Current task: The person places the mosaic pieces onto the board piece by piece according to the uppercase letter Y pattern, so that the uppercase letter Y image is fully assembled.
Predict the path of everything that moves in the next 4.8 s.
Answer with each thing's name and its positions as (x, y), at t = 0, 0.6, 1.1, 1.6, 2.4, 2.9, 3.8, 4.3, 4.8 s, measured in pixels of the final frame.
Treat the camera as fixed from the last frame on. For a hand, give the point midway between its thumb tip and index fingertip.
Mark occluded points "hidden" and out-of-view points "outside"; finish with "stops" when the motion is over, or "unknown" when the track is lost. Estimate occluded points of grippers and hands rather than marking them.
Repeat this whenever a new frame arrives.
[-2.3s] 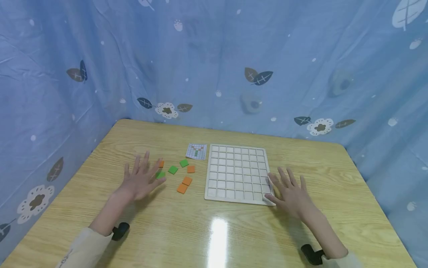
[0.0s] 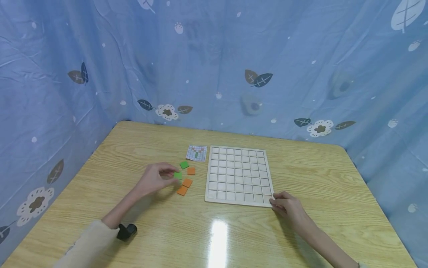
green square mosaic tile: (178, 176) (198, 175) (216, 177) (234, 180) (240, 186) stops
left hand: (180, 177) (199, 177) (218, 179) (236, 183) (242, 188) (243, 190) (241, 189) (240, 189) (229, 182)

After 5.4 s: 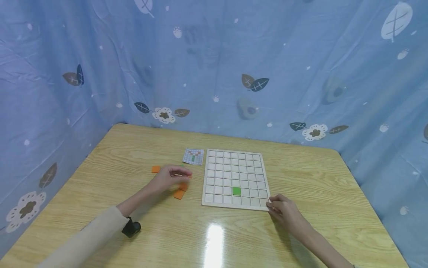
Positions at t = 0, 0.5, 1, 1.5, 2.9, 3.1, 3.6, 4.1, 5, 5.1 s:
green square mosaic tile: (170, 175) (170, 175) (170, 175) (174, 173) (214, 174) (222, 175) (234, 178) (237, 182) stops
left hand: (191, 178) (174, 172) (172, 175) (175, 175) (217, 176) (225, 178) (237, 180) (241, 184) stops

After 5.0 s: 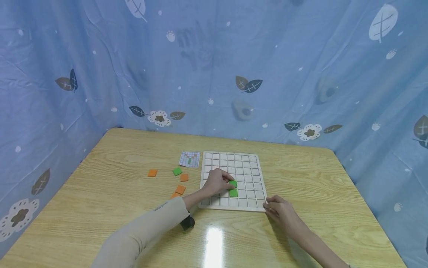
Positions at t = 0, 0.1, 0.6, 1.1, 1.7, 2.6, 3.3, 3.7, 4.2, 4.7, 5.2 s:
green square mosaic tile: (177, 171) (177, 171) (177, 171) (177, 171) (177, 170) (177, 169) (206, 169) (222, 169) (233, 172) (234, 176) (233, 177)
left hand: (236, 186) (236, 186) (236, 186) (229, 181) (186, 166) (179, 170) (208, 170) (223, 171) (235, 174) (236, 177) (234, 178)

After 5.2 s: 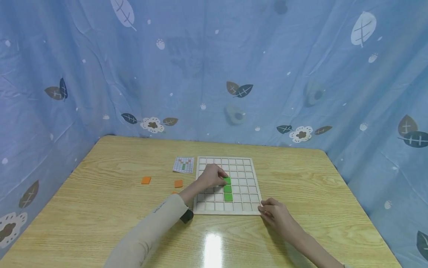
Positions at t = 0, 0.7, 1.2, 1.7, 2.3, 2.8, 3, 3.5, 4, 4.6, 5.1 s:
orange square mosaic tile: (146, 180) (146, 180) (146, 180) (146, 180) (146, 181) (156, 174) (165, 171) (190, 167) (205, 169) (217, 173) (219, 174)
left hand: (229, 182) (213, 176) (164, 173) (148, 180) (147, 183) (157, 175) (165, 173) (191, 169) (206, 171) (220, 175) (221, 176)

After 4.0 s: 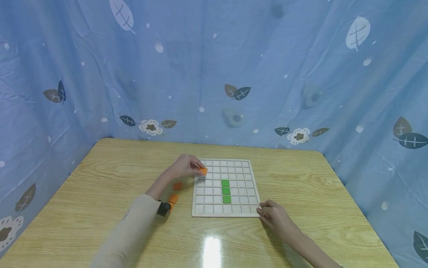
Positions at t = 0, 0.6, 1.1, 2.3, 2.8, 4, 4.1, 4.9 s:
orange square mosaic tile: (203, 171) (215, 175) stops
orange square mosaic tile: (177, 186) (177, 186) (177, 186) hidden hidden (178, 183) (178, 182) (189, 173)
left hand: (205, 173) (218, 177) (220, 178) (218, 177) (202, 177) (179, 184) (180, 183) (191, 175)

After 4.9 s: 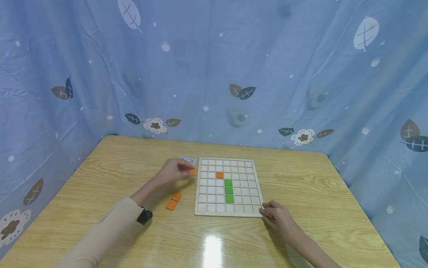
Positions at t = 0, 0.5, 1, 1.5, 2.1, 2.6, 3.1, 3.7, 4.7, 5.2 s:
orange square mosaic tile: (193, 172) (203, 169) (211, 167) stops
left hand: (194, 173) (206, 171) (214, 168) (216, 168) (215, 168) (214, 168) (210, 168) (190, 171) (171, 208) (175, 207)

